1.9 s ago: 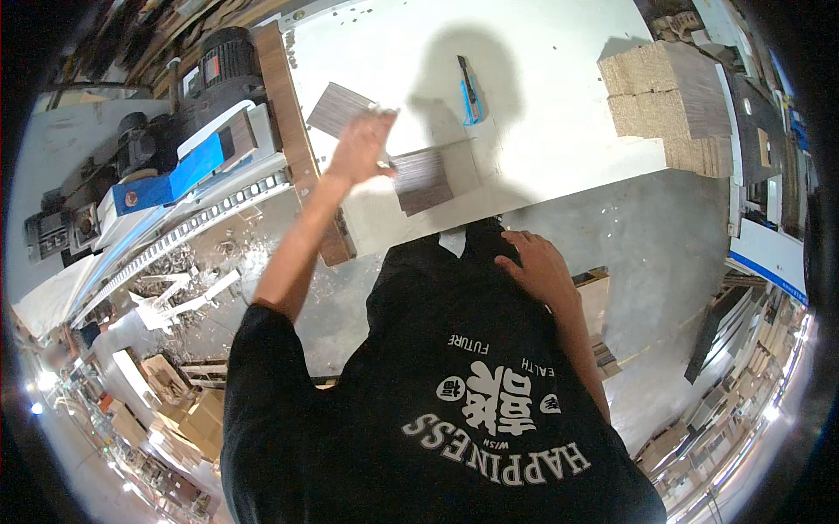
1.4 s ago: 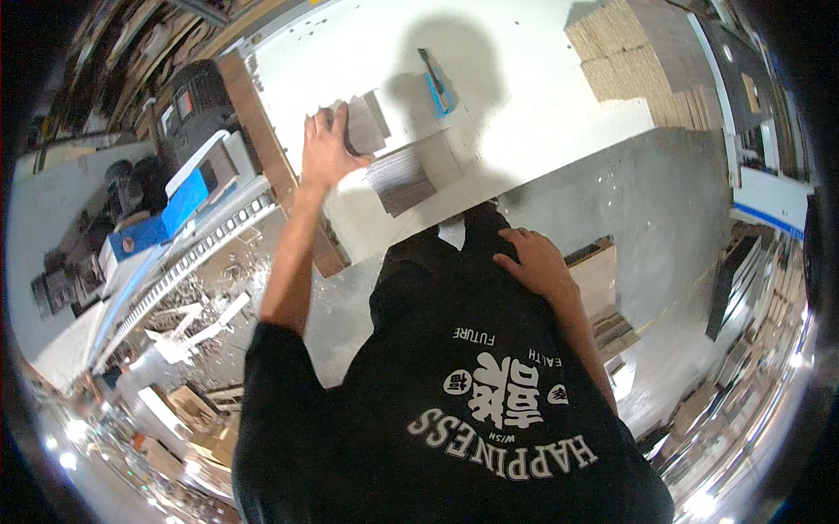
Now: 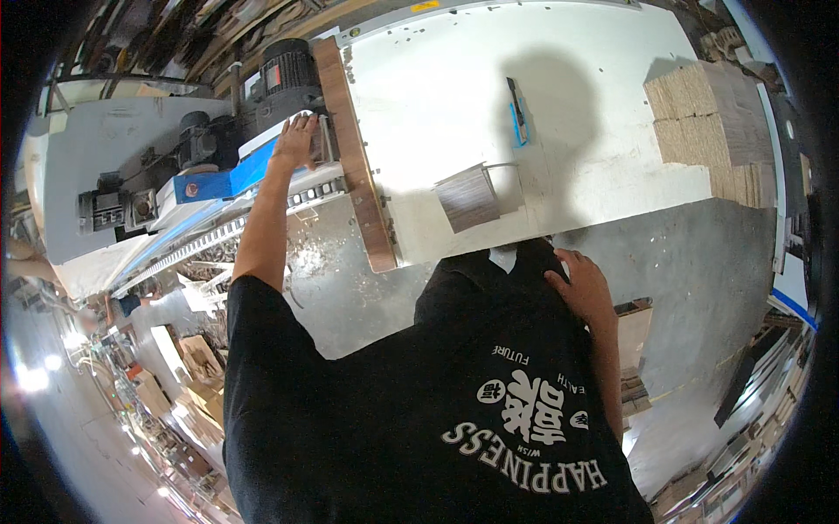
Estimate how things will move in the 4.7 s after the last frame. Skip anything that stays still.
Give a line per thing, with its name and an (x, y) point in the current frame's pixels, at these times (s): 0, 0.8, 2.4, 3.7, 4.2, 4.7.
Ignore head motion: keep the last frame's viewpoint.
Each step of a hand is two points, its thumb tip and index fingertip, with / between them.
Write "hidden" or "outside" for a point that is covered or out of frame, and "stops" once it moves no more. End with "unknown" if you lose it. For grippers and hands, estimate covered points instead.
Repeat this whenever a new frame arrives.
small grey wood-grain board: (307, 141) (367, 149) (465, 191) (467, 200) (467, 200) hidden
small grey wood-grain board: hidden hidden hidden (280, 150) (420, 144) (473, 195)
left hand: (315, 167)/(314, 110) (403, 181)/(379, 121) (507, 218)/(482, 160) (286, 164)/(293, 117) (431, 175)/(409, 113) (478, 199)/(458, 158)
right hand: (549, 273)/(562, 252) (549, 271)/(559, 249) (536, 275)/(547, 252) (538, 277)/(549, 259) (498, 247)/(490, 248) (467, 215)/(465, 220)

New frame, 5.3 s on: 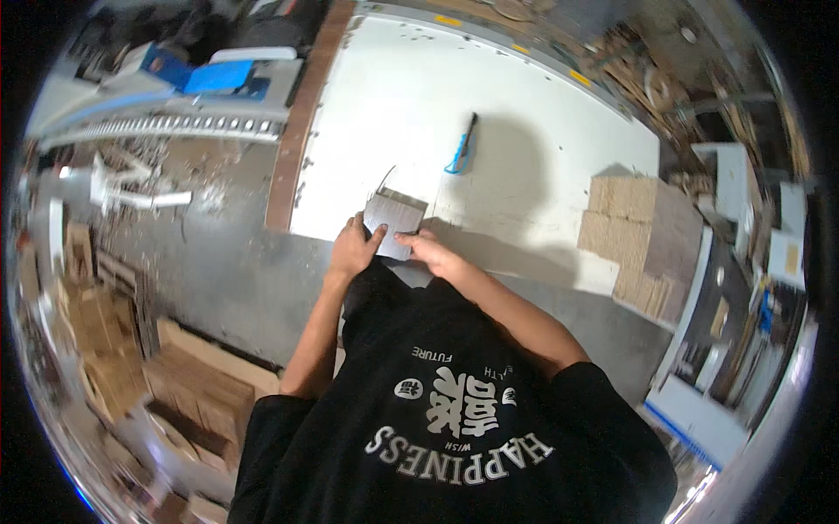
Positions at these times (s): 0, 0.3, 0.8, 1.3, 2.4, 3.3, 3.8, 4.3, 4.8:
small stack of laminated chipboard pieces: (393, 223) (420, 257) (411, 269) (387, 256) (385, 252) (383, 255) (375, 258) (376, 257) (392, 249)
blue utility knife: (461, 147) (461, 147) (461, 147) (461, 147) (461, 147) (461, 147) (461, 147) (461, 147) (411, 205)
small grey wood-grain board: (392, 227) (412, 254) hidden hidden hidden hidden hidden hidden hidden
left hand: (386, 227)/(362, 215) (412, 261)/(387, 260) (431, 273)/(380, 262) (415, 253)/(357, 256) (413, 262)/(361, 258) (398, 264)/(360, 249) (402, 264)/(365, 245) (491, 209)/(470, 190) (484, 245)/(470, 234)
right hand: (394, 232)/(393, 233) (418, 257)/(421, 241) (436, 264)/(406, 221) (417, 250)/(383, 206) (417, 242)/(385, 200) (423, 236)/(387, 196) (411, 246)/(366, 230) (401, 246)/(367, 237) (404, 250)/(365, 232)

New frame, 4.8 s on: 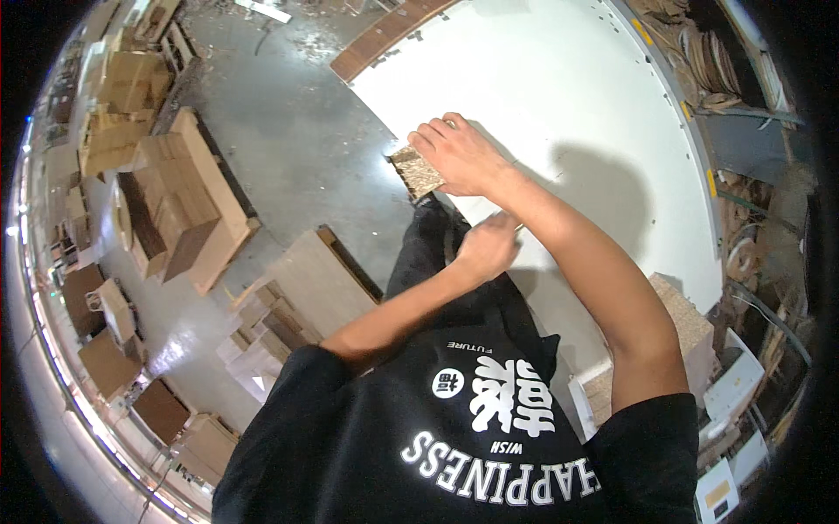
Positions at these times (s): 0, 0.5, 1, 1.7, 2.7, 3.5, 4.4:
blue utility knife: (478, 149) (382, 170) (373, 151) (370, 185) (412, 215) (392, 188) (356, 148)
left hand: (515, 241)/(510, 221) (361, 165)/(377, 151) (378, 157)/(381, 155) (384, 187)/(378, 184) (430, 215)/(408, 186) (405, 192)/(388, 168) (366, 149)/(356, 147)

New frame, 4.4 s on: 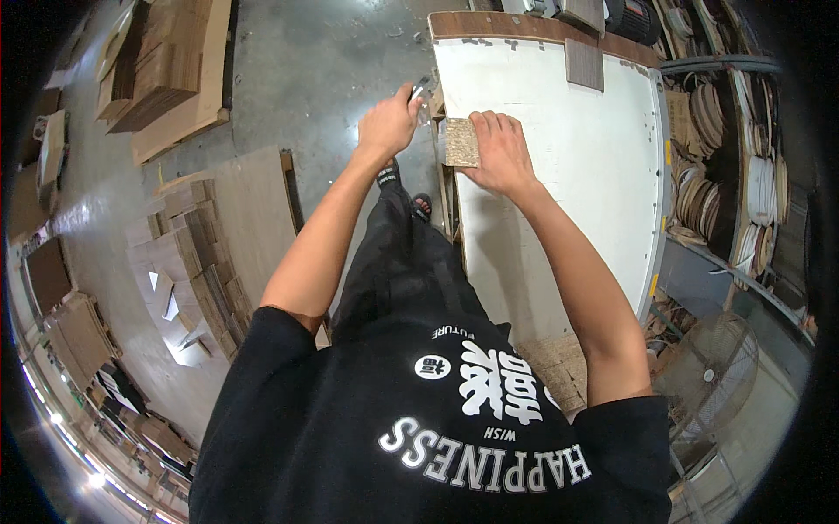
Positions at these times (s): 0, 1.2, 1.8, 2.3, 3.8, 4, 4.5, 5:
small stack of laminated chipboard pieces: (469, 141) (462, 142) (464, 150) (463, 157) (525, 224) (519, 225) (535, 239) (536, 239)
blue utility knife: (412, 96) (391, 155) (408, 115) (507, 73) stops
left hand: (419, 102)/(408, 95) (407, 147)/(402, 143) (424, 130)/(421, 119) (461, 106)/(464, 80) (517, 127)/(502, 108) (519, 108)/(514, 90) (546, 208)/(549, 210) (548, 206)/(552, 208)
right hand: (465, 163)/(474, 116) (461, 159)/(469, 115) (463, 171)/(470, 121) (464, 175)/(470, 130) (509, 243)/(546, 222) (504, 244)/(541, 226) (508, 248)/(555, 239) (505, 237)/(545, 269)

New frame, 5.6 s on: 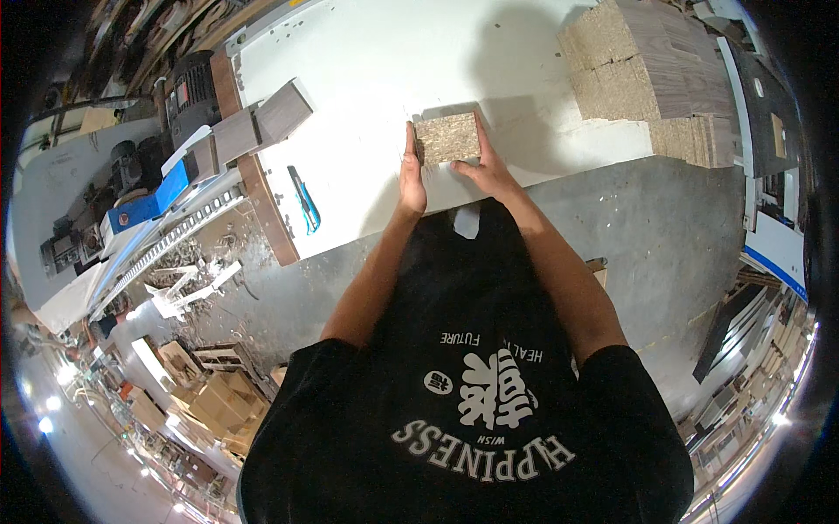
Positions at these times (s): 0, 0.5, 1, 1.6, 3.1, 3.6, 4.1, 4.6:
blue utility knife: (304, 202) (304, 202) (312, 193) (347, 178) (408, 130) (411, 126) (423, 188) (417, 180)
left hand: (400, 153)/(410, 124) (381, 158)/(365, 143) (319, 199)/(305, 200) (359, 188)/(353, 184) (404, 132)/(402, 132) (415, 134)/(402, 136) (423, 199)/(409, 174) (416, 194)/(406, 168)
right hand: (451, 165)/(476, 111) (462, 169)/(497, 109) (443, 167)/(436, 106) (444, 159)/(439, 114) (444, 160)/(435, 123) (441, 157)/(434, 118) stops

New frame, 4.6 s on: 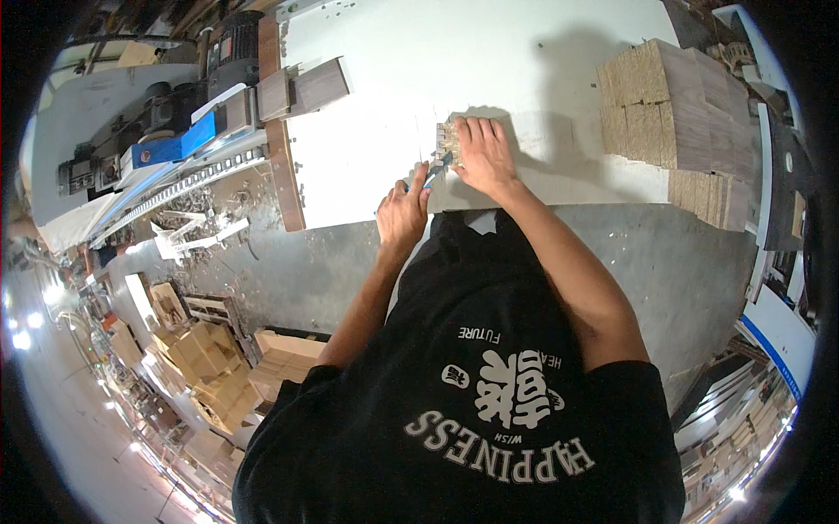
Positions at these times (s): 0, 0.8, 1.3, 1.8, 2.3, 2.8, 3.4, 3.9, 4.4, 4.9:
small stack of laminated chipboard pieces: (461, 143) (458, 145) (460, 145) (461, 144) (456, 144) (466, 150) (613, 210) (652, 185) (653, 181) (667, 186)
blue utility knife: (431, 177) (425, 146) (394, 140) (382, 152) stops
left hand: (427, 190)/(423, 163) (424, 154)/(418, 134) (405, 139)/(392, 124) (442, 189)/(434, 162) (439, 156)/(430, 162) (423, 203)/(415, 186) (591, 200)/(576, 190) (636, 182)/(621, 179) (637, 177)/(622, 173) (591, 180)/(590, 178)
right hand: (459, 165)/(461, 119) (459, 166)/(462, 121) (460, 164)/(463, 120) (461, 163)/(465, 119) (454, 162)/(458, 119) (450, 166)/(470, 122) (626, 211)/(609, 202) (651, 199)/(642, 194) (636, 207)/(636, 200) (703, 222)/(686, 187)

